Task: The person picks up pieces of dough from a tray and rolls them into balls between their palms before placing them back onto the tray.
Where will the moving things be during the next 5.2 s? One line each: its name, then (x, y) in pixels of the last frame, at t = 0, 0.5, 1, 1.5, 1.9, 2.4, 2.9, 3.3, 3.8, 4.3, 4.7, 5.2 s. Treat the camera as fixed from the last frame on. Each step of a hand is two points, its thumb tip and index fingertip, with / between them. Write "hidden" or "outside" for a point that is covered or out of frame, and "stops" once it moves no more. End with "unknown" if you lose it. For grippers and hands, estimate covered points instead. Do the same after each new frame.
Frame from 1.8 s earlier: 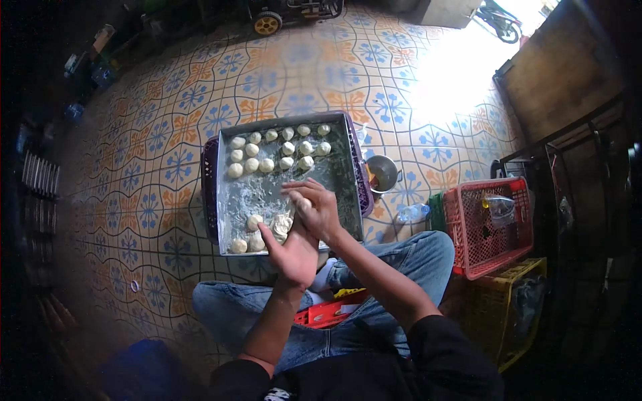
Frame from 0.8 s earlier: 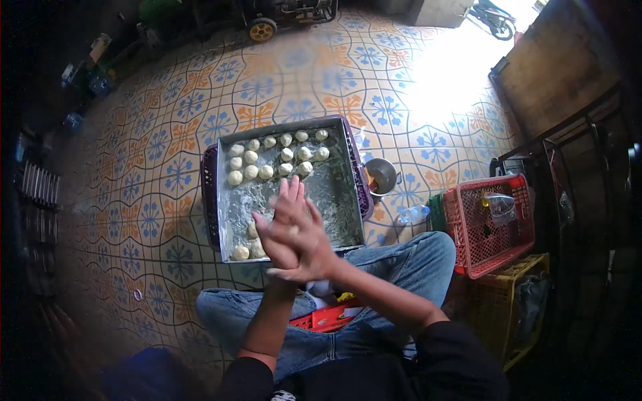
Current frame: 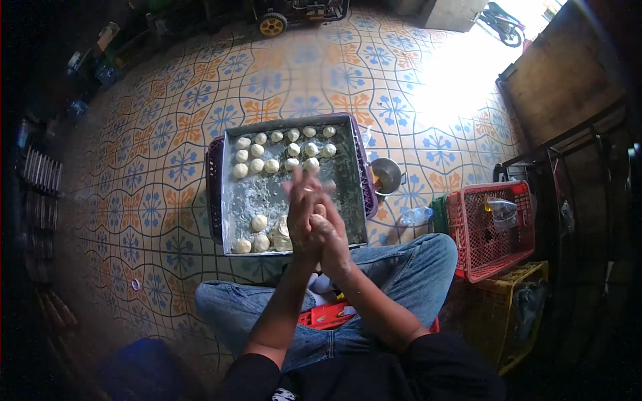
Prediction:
round dough ball: (319, 211) hidden hidden hidden hidden (313, 233) (344, 139) (328, 166) stops
large dough lump: (281, 235) (281, 235) (281, 235) (281, 235) (281, 235) (281, 235) (281, 235) (281, 235) (281, 235) (284, 230) (283, 237) (301, 239)
left hand: (315, 204)/(317, 183) (274, 207)/(284, 171) (275, 221)/(304, 193) (281, 219)/(306, 205) (280, 212)/(311, 199) (292, 215)/(307, 200) (257, 260)/(262, 259) (256, 255)/(260, 255) (261, 252)/(266, 252) (269, 249)/(272, 249) (269, 250)/(271, 248) (294, 236)/(300, 227)
right hand: (302, 222)/(311, 185) (292, 238)/(292, 203) (290, 221)/(280, 205) (290, 228)/(284, 210) (296, 240)/(288, 217) (322, 217)/(309, 219) (332, 150)/(341, 130) (331, 181)/(339, 157) (329, 194)/(331, 169) (297, 236)/(297, 213) (303, 233)/(292, 222) (312, 235)/(311, 231)

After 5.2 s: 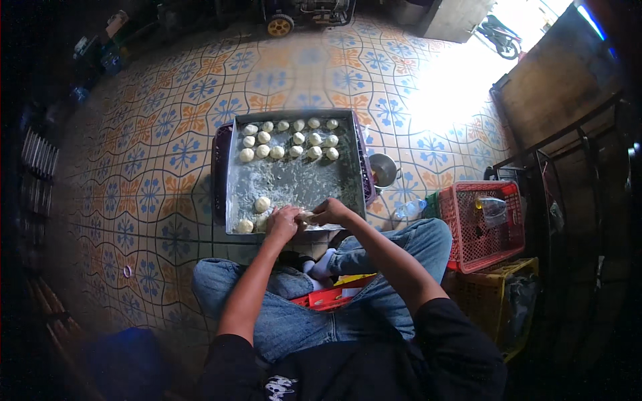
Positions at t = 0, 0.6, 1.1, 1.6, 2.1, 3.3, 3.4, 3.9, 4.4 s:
small dough piece: hidden (332, 212) (322, 154) (305, 147) hidden hidden hidden hidden (273, 193)
large dough lump: (303, 218) (311, 216) (309, 216) (296, 203) (296, 203) (296, 203) (296, 203) (293, 202) (298, 187)
left hand: (294, 221)/(300, 212) (312, 209)/(310, 203) (310, 218)/(311, 193) (295, 147)/(302, 155) (291, 131)/(289, 121) (264, 132)/(267, 145) (240, 128)/(240, 144) (267, 210)/(261, 203) (282, 194)/(278, 194)
right hand: (311, 219)/(310, 216) (341, 211)/(336, 215) (335, 167)/(328, 157) (313, 127)/(311, 133) (297, 142)/(285, 142) (296, 135)/(298, 133) (293, 183)/(296, 174) (306, 216)/(304, 200) (292, 203)/(283, 182)

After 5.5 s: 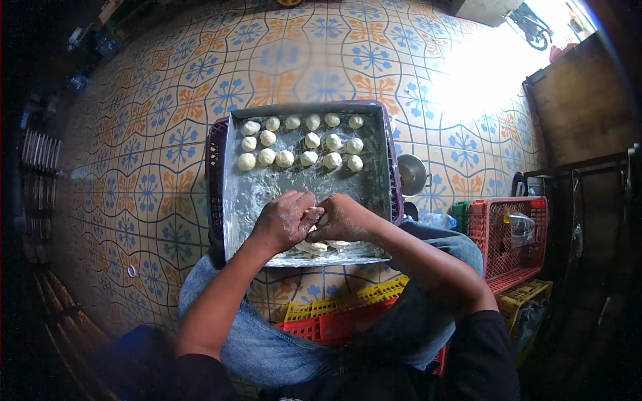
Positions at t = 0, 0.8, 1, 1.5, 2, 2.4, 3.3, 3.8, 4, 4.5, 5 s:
small dough piece: (313, 214) (276, 198) hidden hidden hidden (333, 196) (279, 193) (271, 200) (264, 202) (275, 210) hidden
left hand: (322, 210)/(308, 207) (275, 197)/(269, 169) (319, 195)/(335, 154) (311, 194)/(330, 169) (267, 182)/(334, 171) (271, 181)/(334, 176) (273, 166)/(282, 172) (265, 170)/(276, 176) (261, 170)/(271, 178) (281, 180)/(296, 185) (362, 267)/(369, 230)
right hand: (310, 235)/(322, 226) (306, 218)/(305, 208) (335, 163)/(297, 158) (307, 170)/(308, 141) (294, 231)/(285, 199) (313, 216)/(302, 176) (353, 172)/(364, 161) (352, 177)/(364, 166) (348, 181)/(370, 154) (365, 177)/(357, 171) (343, 210)/(310, 188)

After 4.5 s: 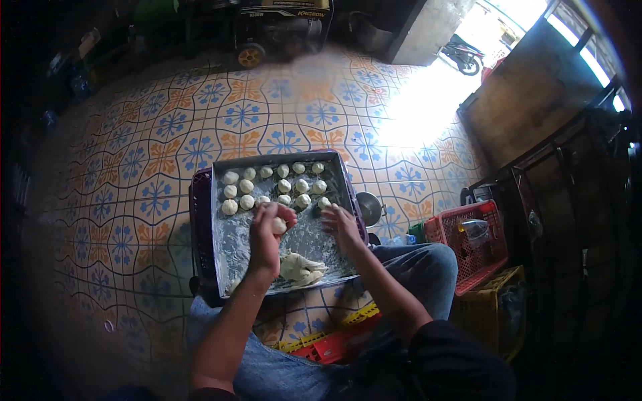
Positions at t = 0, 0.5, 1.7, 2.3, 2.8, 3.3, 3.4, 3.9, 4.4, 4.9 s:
small dough piece: (278, 226) hidden (330, 224) stops
small dough piece: hidden hidden hidden hidden hidden (370, 245) (400, 216) (313, 246) hidden hidden
large dough lump: (301, 269) (301, 269) (301, 269) (301, 269) (295, 262) (290, 256) (290, 261) (291, 264) stops
left hand: (276, 206)/(286, 210) (347, 272)/(346, 240) (299, 253)/(293, 230) (295, 261)/(289, 237) (299, 278)/(306, 260) (290, 259)/(290, 251) (292, 266)/(292, 249) (308, 222)/(322, 223) (325, 223)/(322, 196) (300, 217)/(296, 198)
right hand: (332, 208)/(324, 206) (322, 231)/(292, 219) (329, 242)/(332, 220) (318, 256)/(320, 235) (303, 268)/(303, 261) (376, 237)/(363, 240) (405, 208)/(391, 210) (319, 247)/(314, 233) (328, 220)/(300, 215) (323, 219)/(312, 202)

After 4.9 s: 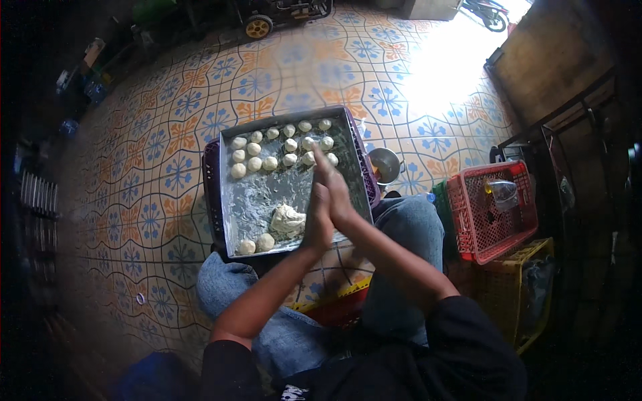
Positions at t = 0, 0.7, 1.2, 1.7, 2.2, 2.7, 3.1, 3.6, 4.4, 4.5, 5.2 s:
left hand: (301, 174)/(292, 154) (293, 185)/(319, 179) (285, 170)/(286, 160) (286, 182)/(278, 169) (287, 176)/(306, 186) (320, 199)/(310, 186) (312, 215)/(288, 181) (343, 239)/(327, 202) (351, 246)/(341, 211) (352, 247)/(342, 213) (355, 253)/(348, 219)
right hand: (313, 173)/(306, 156) (297, 203)/(287, 182) (324, 215)/(315, 200) (329, 225)/(327, 222) (302, 209)/(298, 182) (300, 189)/(294, 182) (268, 195)/(262, 182) (278, 195)/(274, 188) (269, 183)/(263, 178) (270, 181)/(263, 175) (268, 211)/(265, 205)

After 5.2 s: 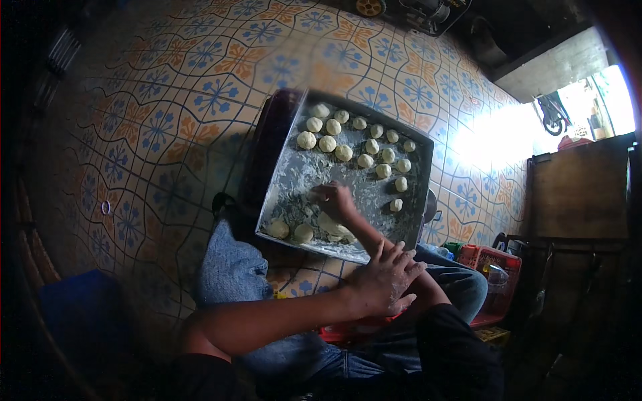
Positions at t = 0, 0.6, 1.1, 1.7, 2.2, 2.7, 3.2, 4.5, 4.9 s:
small dough piece: hidden hidden hidden hidden hidden (404, 215) (348, 222) (428, 215) (397, 212)
left hand: (415, 298)/(423, 264) (411, 300)/(422, 270) (408, 296)/(421, 270) (402, 310)/(422, 274) (402, 293)/(418, 261) (407, 212)/(410, 177) (363, 207)/(367, 173) (386, 232)/(384, 230) (385, 218)/(386, 212)
right hand: (316, 198)/(316, 189) (283, 217)/(281, 209) (276, 220)/(269, 214) (289, 189)/(286, 182) (293, 215)/(286, 208) (435, 207)/(407, 200) (352, 237)/(357, 223) (432, 210)/(428, 206) (394, 220)/(394, 207)

